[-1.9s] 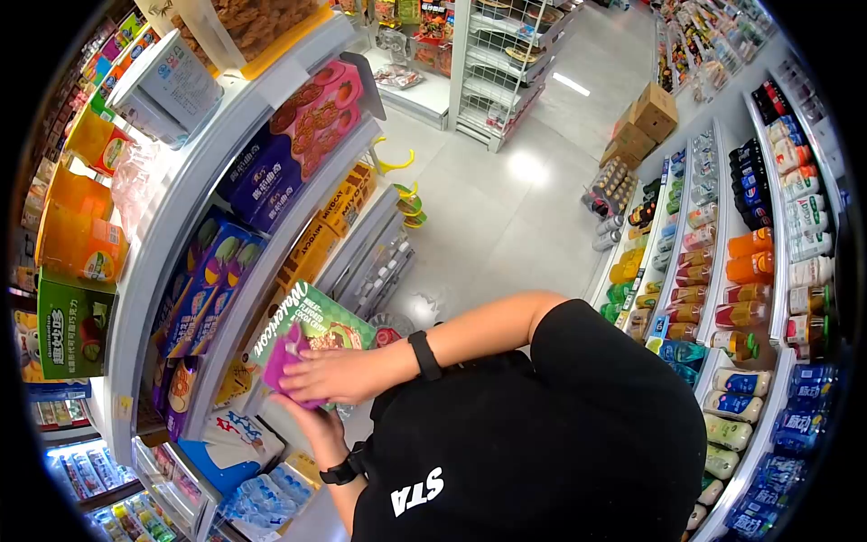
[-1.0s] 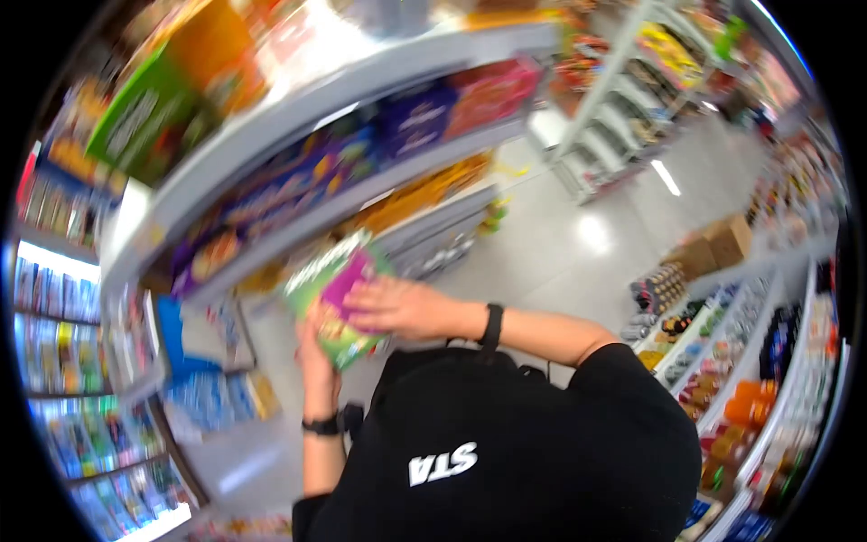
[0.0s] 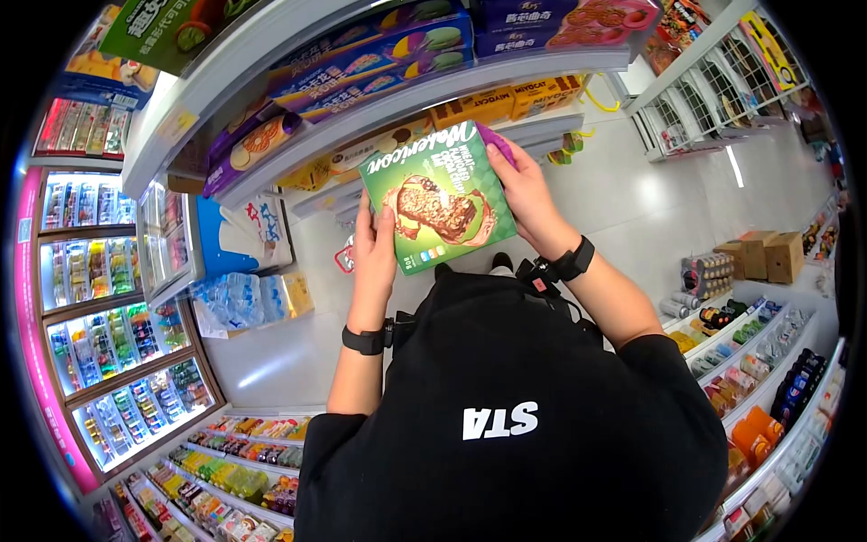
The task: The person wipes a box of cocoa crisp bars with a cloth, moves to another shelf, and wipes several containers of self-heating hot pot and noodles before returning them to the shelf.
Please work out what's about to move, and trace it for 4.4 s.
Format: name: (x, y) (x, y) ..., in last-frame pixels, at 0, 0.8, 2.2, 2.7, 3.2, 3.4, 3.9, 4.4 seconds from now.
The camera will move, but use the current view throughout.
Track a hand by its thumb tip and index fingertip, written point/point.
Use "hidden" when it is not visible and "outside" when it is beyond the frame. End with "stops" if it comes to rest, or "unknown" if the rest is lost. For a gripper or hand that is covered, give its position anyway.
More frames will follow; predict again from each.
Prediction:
green cocoa crisp bar box: (436, 198) (397, 227) (71, 187) (120, 101) (120, 115) (120, 115) hidden hidden
purple cloth: (497, 144) (436, 153) (526, 195) (543, 205) (570, 216) (570, 239) (645, 287) (726, 300)
left hand: (385, 210)/(374, 188) (405, 241)/(430, 243) (56, 256)/(51, 243) (85, 152)/(82, 141) (92, 177)/(84, 172) (150, 228)/(153, 228) (509, 206)/(509, 215) (602, 209)/(596, 210)
right hand: (490, 149)/(477, 138) (471, 193)/(449, 157) (541, 202)/(532, 185) (559, 212)/(553, 198) (583, 222)/(578, 208) (589, 241)/(583, 232) (665, 288)/(656, 281) (736, 305)/(730, 299)

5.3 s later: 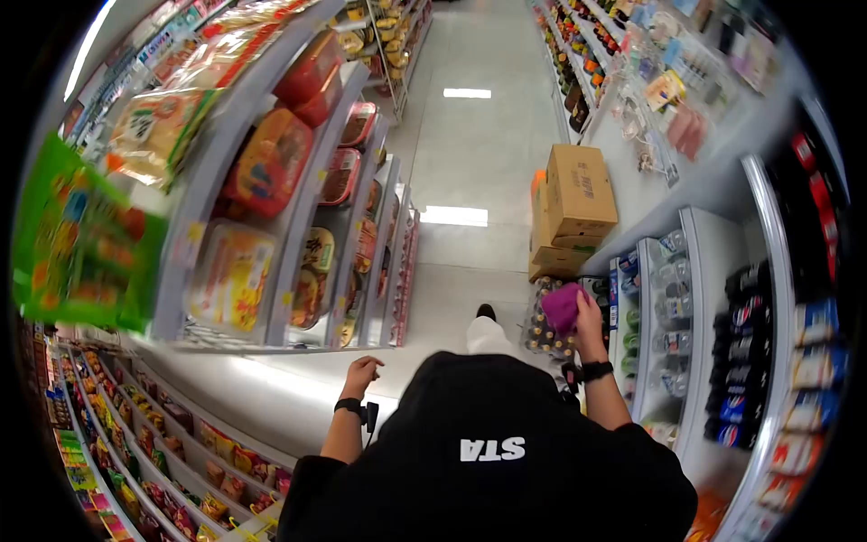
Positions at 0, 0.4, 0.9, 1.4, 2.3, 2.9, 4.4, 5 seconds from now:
purple cloth: (561, 308) (496, 148) (456, 78) (421, 77) (429, 81) (428, 83) (353, 149) (371, 161)
red and yellow hot pot container: (309, 68) (309, 68) (309, 68) (309, 68) (306, 66) (319, 51) (390, 186) (402, 191)
left hand: (373, 370)/(381, 372) (411, 377)/(413, 382) (407, 215)/(413, 214) (382, 144)/(373, 150) (309, 80)/(274, 91) (328, 60)/(285, 67) (415, 192)/(378, 216) (424, 202)/(386, 224)
right hand: (582, 292)/(572, 288) (512, 133)/(503, 139) (449, 62)/(446, 71) (408, 67)/(409, 75) (418, 68)/(415, 78) (417, 70)/(415, 79) (389, 135)/(367, 146) (419, 138)/(401, 153)

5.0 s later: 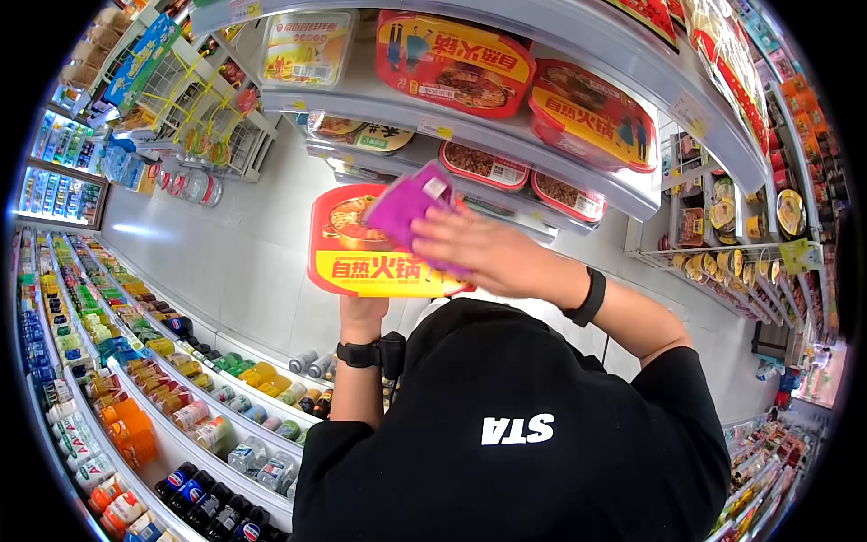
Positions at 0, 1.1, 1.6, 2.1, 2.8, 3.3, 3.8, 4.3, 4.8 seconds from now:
purple cloth: (412, 207) (430, 198) (489, 166) (479, 169) (467, 133) (417, 201) (389, 228) (398, 250) (468, 149)
red and yellow hot pot container: (389, 244) (376, 239) (437, 218) (446, 236) (425, 229) (418, 209) (390, 186) (381, 197) (392, 237)
left hand: (349, 270)/(363, 221) (320, 268)/(349, 221) (379, 250)/(393, 207) (378, 275)/(393, 237) (372, 264)/(397, 236) (344, 248)/(386, 219) (332, 245)/(372, 209) (328, 261)/(372, 221) (333, 268)/(368, 220)
right hand: (448, 277)/(413, 250) (480, 244)/(444, 210) (535, 160)/(501, 151) (524, 145)/(491, 148) (490, 168)/(467, 151) (449, 258)/(414, 243) (434, 289)/(393, 281) (456, 296)/(422, 295) (499, 228)/(472, 179)

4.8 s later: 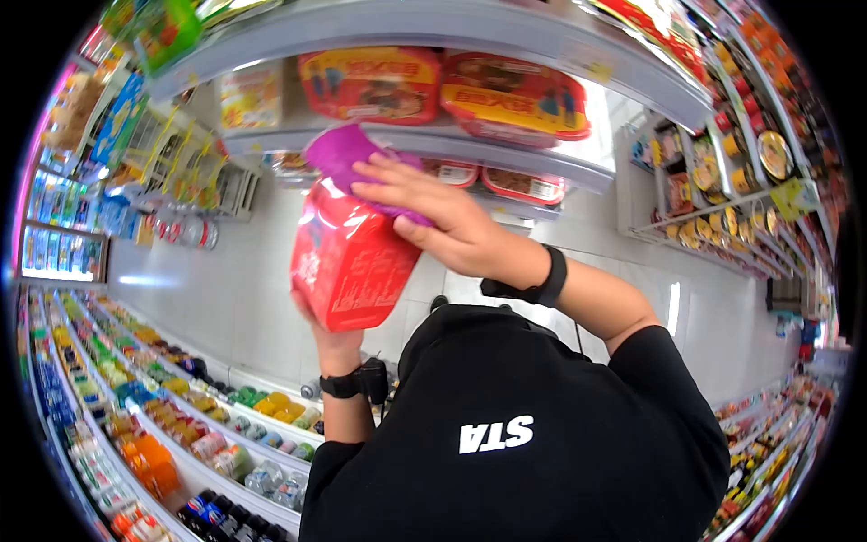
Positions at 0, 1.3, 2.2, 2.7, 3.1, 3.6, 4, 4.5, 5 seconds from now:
purple cloth: (352, 163) hidden hidden hidden hidden hidden hidden (585, 153) hidden
red and yellow hot pot container: (352, 253) (503, 244) (619, 250) (618, 248) (638, 241) (635, 216) (593, 156) (536, 112) (533, 112)
red and yellow hot pot container: (515, 98) (515, 98) (522, 105) (525, 107) (557, 122) (540, 173) (412, 233) (324, 239) (322, 233)
left hand: (287, 287)/(319, 241) (451, 302)/(449, 158) (499, 143)/(507, 76) (504, 138)/(511, 78) (523, 158)/(561, 83) (503, 223)/(556, 134) (397, 288)/(396, 194) (321, 286)/(311, 205) (317, 280)/(308, 196)
right hand: (396, 226)/(362, 188) (568, 239)/(546, 223) (675, 262)/(659, 244) (675, 258)/(658, 241) (688, 258)/(673, 242) (690, 236)/(674, 220) (668, 162)/(651, 151) (601, 80)/(589, 83) (597, 100)/(606, 82)

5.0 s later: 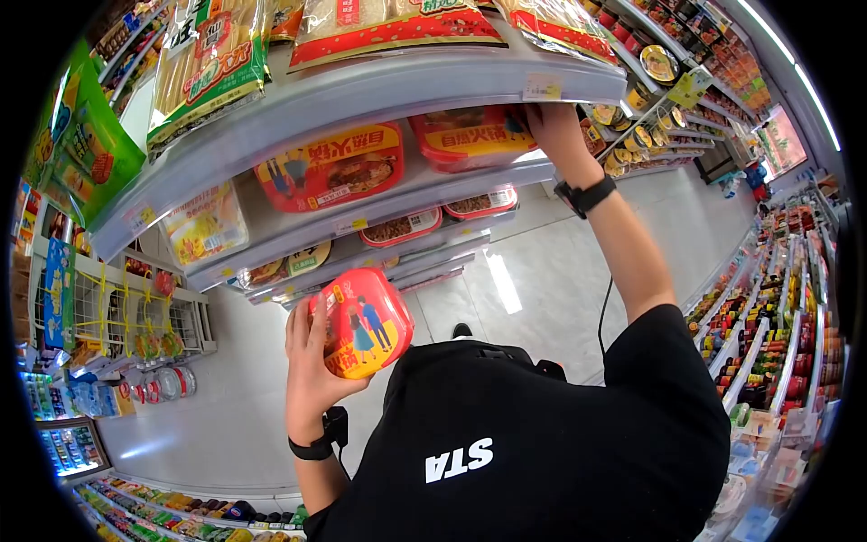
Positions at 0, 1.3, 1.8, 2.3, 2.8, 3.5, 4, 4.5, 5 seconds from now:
purple cloth: hidden (483, 237) (326, 287) (317, 310) (315, 301) (336, 232) (311, 367) (350, 271) (384, 328)
red and yellow hot pot container: (352, 325) (402, 306) (373, 277) (364, 276) (370, 272) (328, 319) (311, 292) (318, 322) (336, 326)
left hand: (364, 370)/(322, 296) (351, 335)/(353, 306) (297, 325)/(326, 293) (275, 346)/(309, 304) (317, 357)/(319, 310) (282, 372)/(310, 333) (283, 370)/(297, 327) (278, 387)/(307, 344) (281, 388)/(283, 345)
right hand: (526, 104)/(528, 86) (479, 255)/(472, 228) (358, 354)/(323, 321) (363, 372)/(330, 357) (350, 362)/(313, 346) (377, 266)/(343, 247) (372, 389)/(332, 402) (367, 277)/(331, 255) (377, 253)/(329, 293)

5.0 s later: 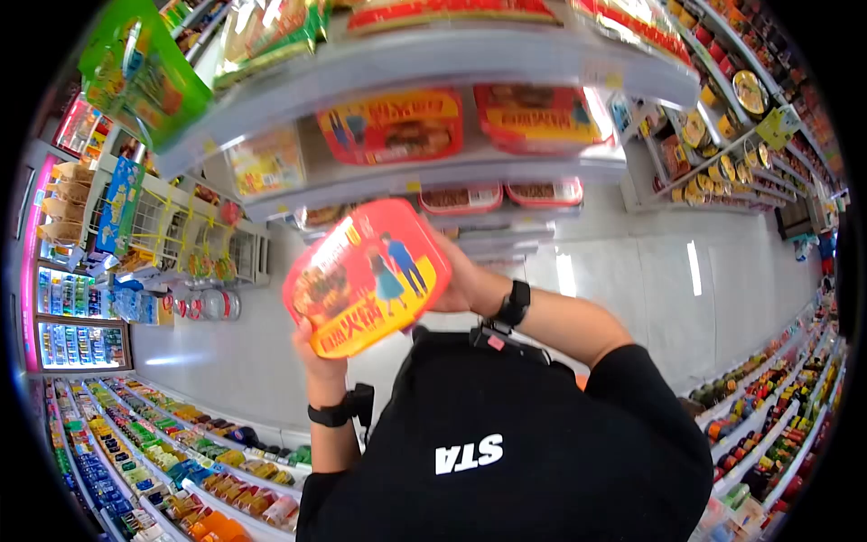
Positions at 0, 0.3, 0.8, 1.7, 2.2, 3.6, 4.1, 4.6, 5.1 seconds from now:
purple cloth: (408, 288) (420, 317) (456, 184) (612, 265) (628, 204) (592, 264) (579, 268) (584, 273) (563, 270)
red and yellow hot pot container: (367, 278) (383, 268) (405, 260) (561, 189) (573, 132) (560, 105) stops
red and yellow hot pot container: (392, 126) (392, 126) (392, 126) (392, 126) (392, 126) (398, 131) (401, 132) (410, 130) (381, 194)
left hand: (300, 322)/(316, 284) (322, 301)/(345, 273) (345, 278)/(361, 256) (511, 244)/(493, 167) (534, 149)/(508, 128) (370, 138)/(342, 105) (385, 142)/(366, 98) (389, 149)/(383, 90) (372, 235)/(328, 179)
right hand: (419, 216)/(366, 244) (424, 224)/(381, 247) (475, 211)/(451, 205) (622, 238)/(627, 209) (636, 166)/(633, 151) (597, 237)/(594, 224) (585, 243)/(584, 233) (584, 256)/(583, 249) (554, 270)/(552, 250)

